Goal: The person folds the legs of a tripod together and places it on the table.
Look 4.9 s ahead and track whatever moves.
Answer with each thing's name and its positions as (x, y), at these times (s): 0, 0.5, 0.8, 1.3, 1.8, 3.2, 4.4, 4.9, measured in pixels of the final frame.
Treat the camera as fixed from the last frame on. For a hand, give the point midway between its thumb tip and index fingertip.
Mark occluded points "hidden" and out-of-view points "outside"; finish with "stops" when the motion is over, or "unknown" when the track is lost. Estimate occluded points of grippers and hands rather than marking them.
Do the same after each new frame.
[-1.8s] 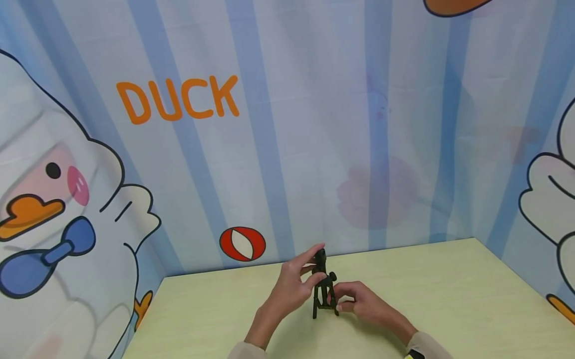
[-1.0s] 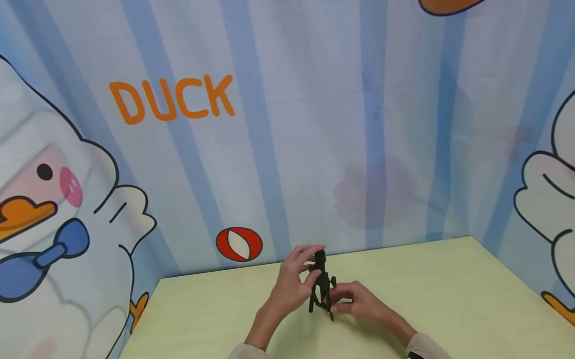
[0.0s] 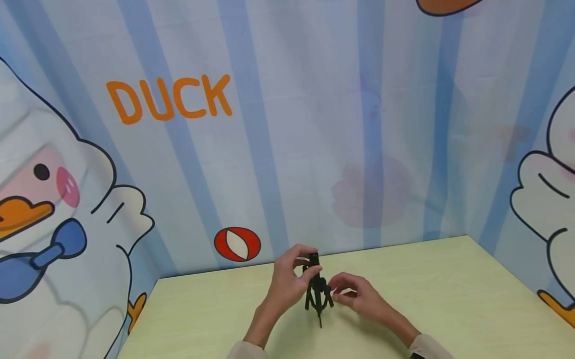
right hand: (326, 282) (322, 287) (322, 289) (321, 294) (318, 297) (317, 299) (325, 287) (322, 289)

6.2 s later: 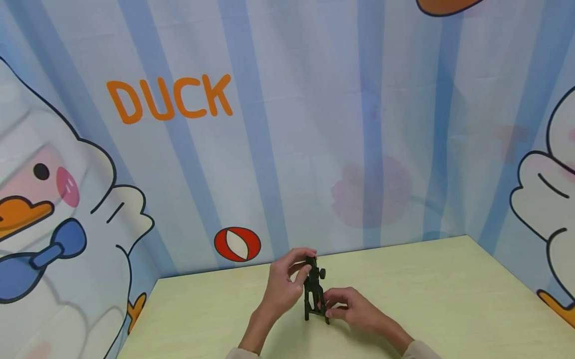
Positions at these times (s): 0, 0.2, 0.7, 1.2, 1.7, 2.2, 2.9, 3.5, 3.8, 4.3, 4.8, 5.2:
left hand: (311, 255) (312, 255) (314, 256) (313, 256) (312, 256) (311, 257) (312, 257) (315, 259) (320, 260) (320, 264) (312, 265) (306, 267)
right hand: (318, 299) (318, 299) (318, 300) (323, 289) (321, 289) (321, 297) (322, 300) (324, 300) (320, 305) (313, 304) (317, 304) (324, 301)

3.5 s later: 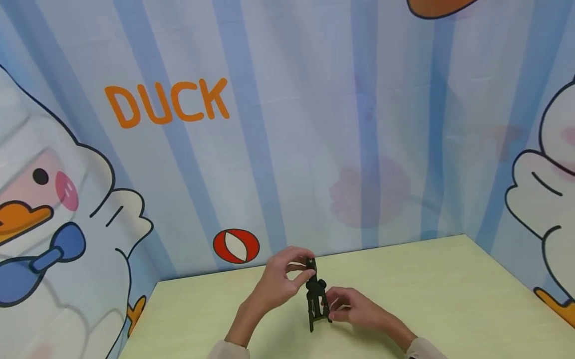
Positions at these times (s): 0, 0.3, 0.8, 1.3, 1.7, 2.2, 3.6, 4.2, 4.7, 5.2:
small black tripod: (315, 289) (315, 290) (314, 290) (313, 290) (314, 290) (314, 284) (313, 301) stops
left hand: (313, 259) (317, 261) (317, 264) (310, 265) (304, 267) (296, 267) (288, 300) stops
right hand: (322, 301) (318, 305) (312, 304) (315, 304) (322, 301) (331, 287) (338, 284) stops

